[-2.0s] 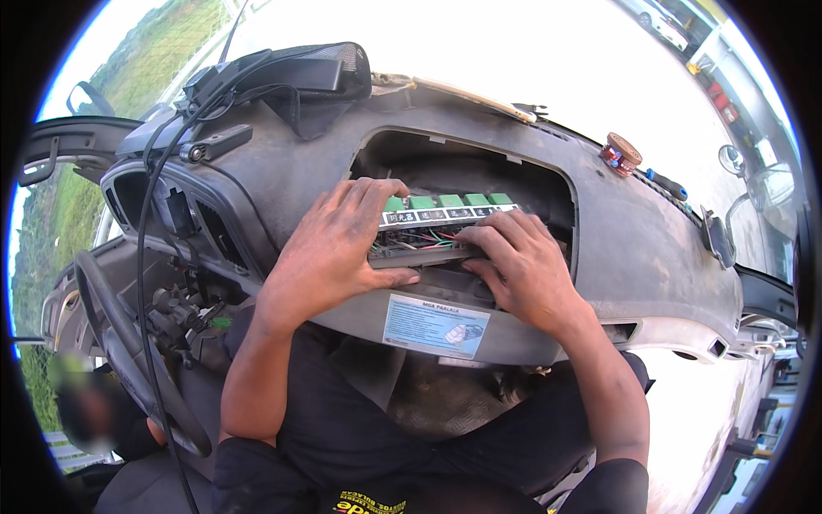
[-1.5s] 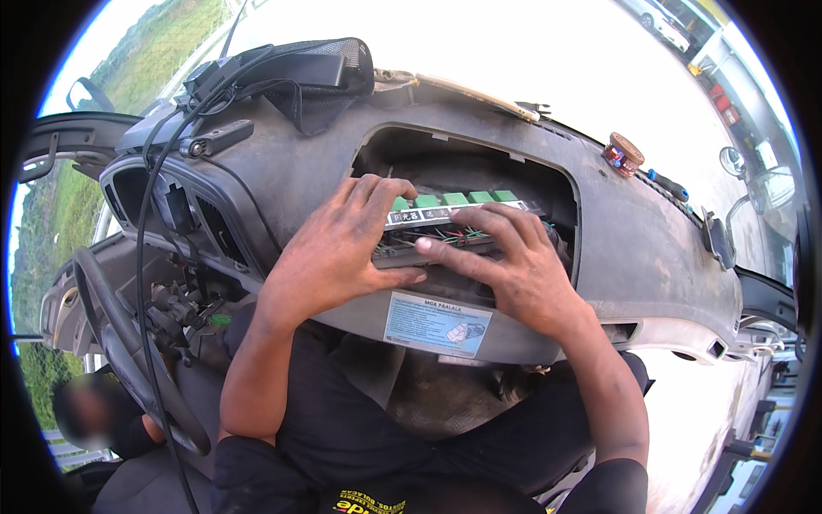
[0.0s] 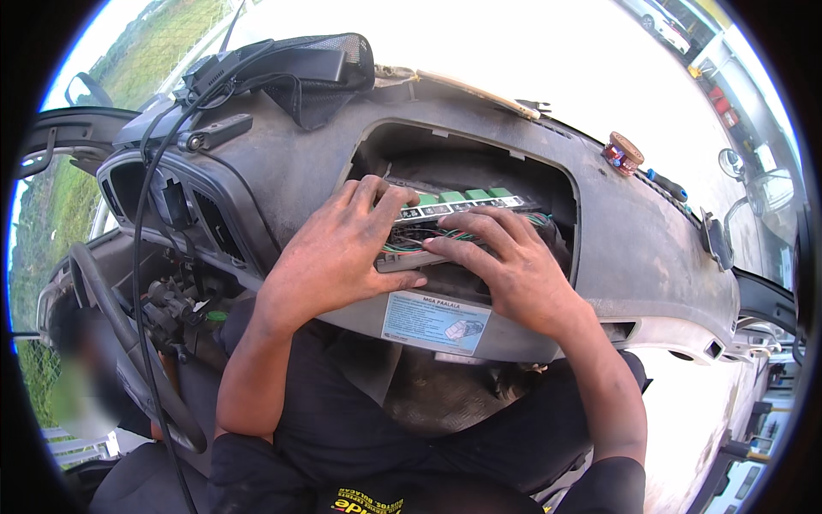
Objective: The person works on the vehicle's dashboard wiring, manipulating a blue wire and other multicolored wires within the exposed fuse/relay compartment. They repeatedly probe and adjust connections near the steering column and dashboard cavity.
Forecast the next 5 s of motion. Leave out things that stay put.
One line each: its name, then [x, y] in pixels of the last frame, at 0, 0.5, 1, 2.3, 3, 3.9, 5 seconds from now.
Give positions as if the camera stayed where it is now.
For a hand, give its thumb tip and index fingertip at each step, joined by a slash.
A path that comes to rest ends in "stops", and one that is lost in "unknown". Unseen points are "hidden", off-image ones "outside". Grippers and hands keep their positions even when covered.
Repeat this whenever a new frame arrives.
left hand: [417, 278]/[409, 199] [419, 276]/[411, 198] [408, 271]/[406, 200] [398, 268]/[378, 234] [422, 265]/[405, 223] [406, 203]/[398, 198] [397, 225]/[397, 203]
right hand: [478, 285]/[428, 243] [479, 273]/[438, 237] [488, 259]/[457, 207] [511, 252]/[517, 216] [511, 246]/[507, 220] [505, 250]/[500, 236] [498, 243]/[501, 228]

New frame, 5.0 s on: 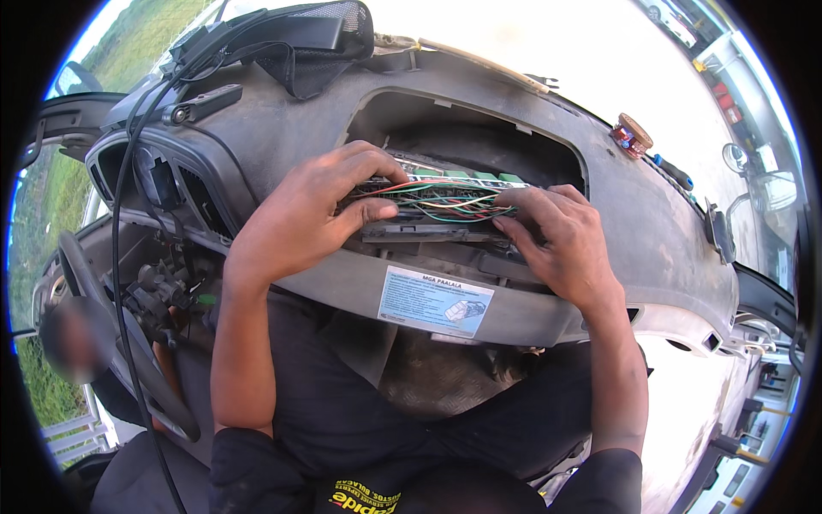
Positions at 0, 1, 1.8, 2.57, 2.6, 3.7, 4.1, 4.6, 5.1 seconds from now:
fuse and relay box with multicolored wires: [430, 204] [457, 201] [463, 210] [457, 213] [453, 212] [466, 211] [466, 212] [462, 210] [452, 211]
left hand: [396, 198]/[396, 175] [399, 205]/[423, 184] [393, 209]/[416, 190] [386, 192]/[400, 187] [385, 193]/[400, 188] [395, 199]/[400, 186] [396, 202]/[402, 185] [406, 188]/[417, 166] [410, 183]/[420, 167]
right hand: [503, 221]/[506, 204] [545, 203]/[532, 183] [556, 216]/[543, 204] [555, 236]/[558, 214] [556, 236]/[558, 215] [554, 208]/[549, 202] [554, 202]/[549, 200] [558, 202]/[554, 201] [559, 206]/[557, 203]

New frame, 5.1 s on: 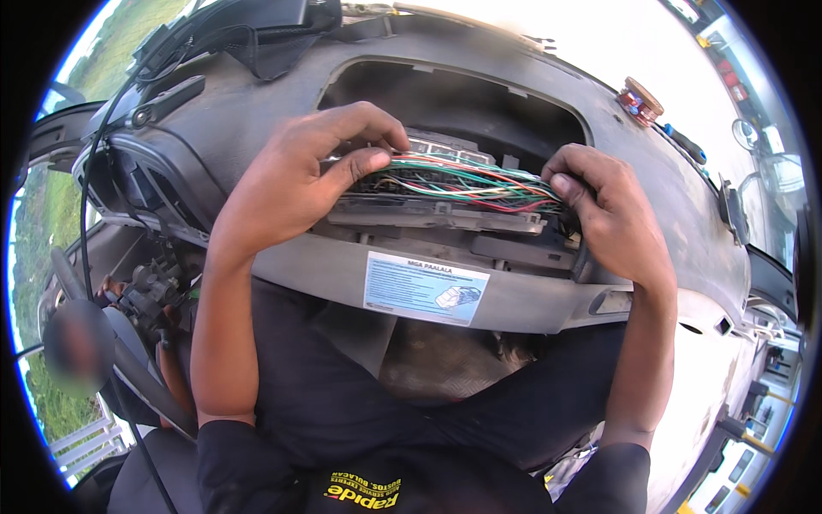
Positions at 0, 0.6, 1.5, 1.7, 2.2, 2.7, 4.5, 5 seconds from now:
left hand: [388, 159]/[399, 139] [378, 184]/[394, 165] [376, 194]/[381, 178] [376, 184]/[376, 168] [373, 180]/[375, 164] [373, 175]/[382, 144] unknown
right hand: [562, 178]/[560, 174] [563, 181]/[560, 177] [561, 182]/[557, 180] [559, 186]/[556, 180] [555, 199]/[553, 186] [555, 203]/[554, 188] [592, 467]/[595, 461] [536, 500]/[540, 490]

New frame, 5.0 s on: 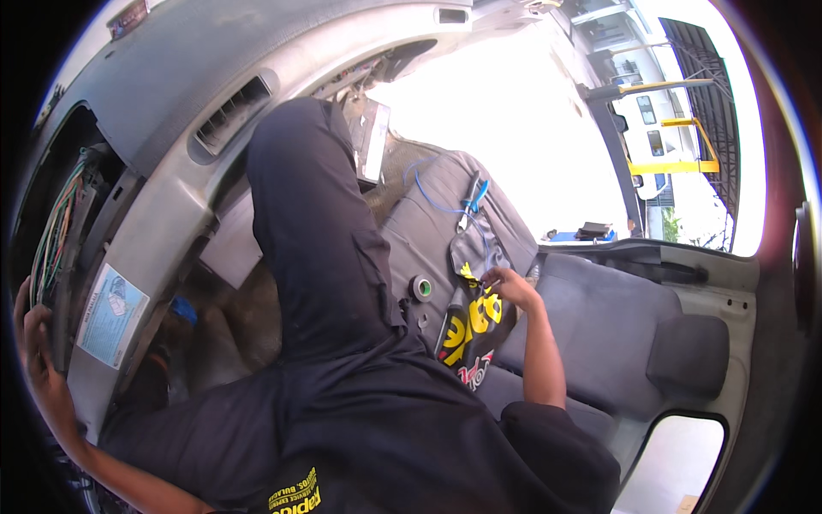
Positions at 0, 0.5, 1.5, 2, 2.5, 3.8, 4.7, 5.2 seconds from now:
fuse and relay box with multicolored wires: hidden [59, 267] [55, 280] [53, 279] [46, 290] [53, 284] stops
thin blue wire: [434, 206] [385, 212] [78, 295] [76, 285] [78, 279] [74, 302] [64, 311] [64, 310]
right hand: [492, 293]/[485, 283] [472, 245]/[467, 238] [77, 300]/[64, 303] [74, 289]/[61, 293] [67, 287]/[62, 281] [66, 305]/[62, 303] [77, 307]/[69, 312] [76, 308]/[69, 312]

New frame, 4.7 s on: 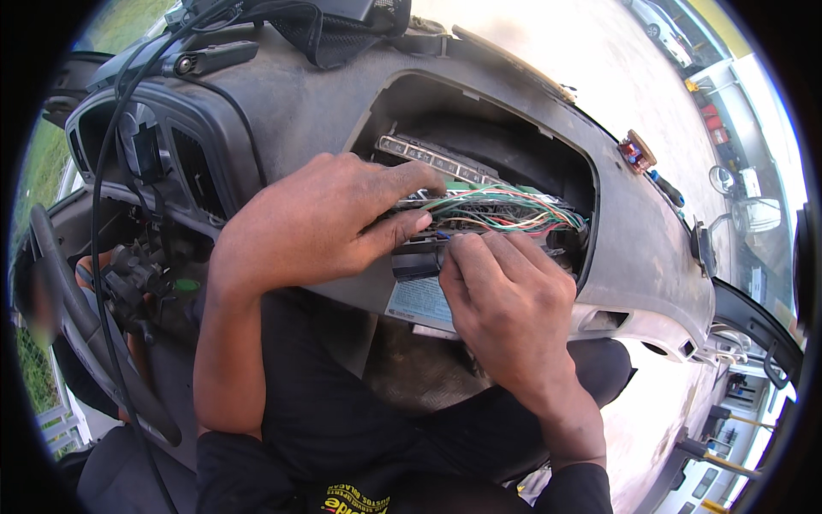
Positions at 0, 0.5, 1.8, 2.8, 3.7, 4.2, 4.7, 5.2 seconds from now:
thin blue wire: [443, 236] [444, 236] [445, 226] hidden hidden [477, 263] hidden hidden
left hand: [422, 220]/[431, 181] [423, 221]/[430, 181] [423, 214]/[429, 184] [389, 209]/[414, 180] [417, 217]/[430, 182] [420, 217]/[428, 181] [429, 228]/[424, 202] [429, 224]/[417, 202]
right hand: [455, 259]/[459, 258] [453, 258]/[459, 258] [461, 248]/[469, 252] [427, 253]/[425, 225] [451, 249]/[456, 237] [456, 241]/[461, 228] [460, 235]/[467, 230] [464, 229]/[474, 224]

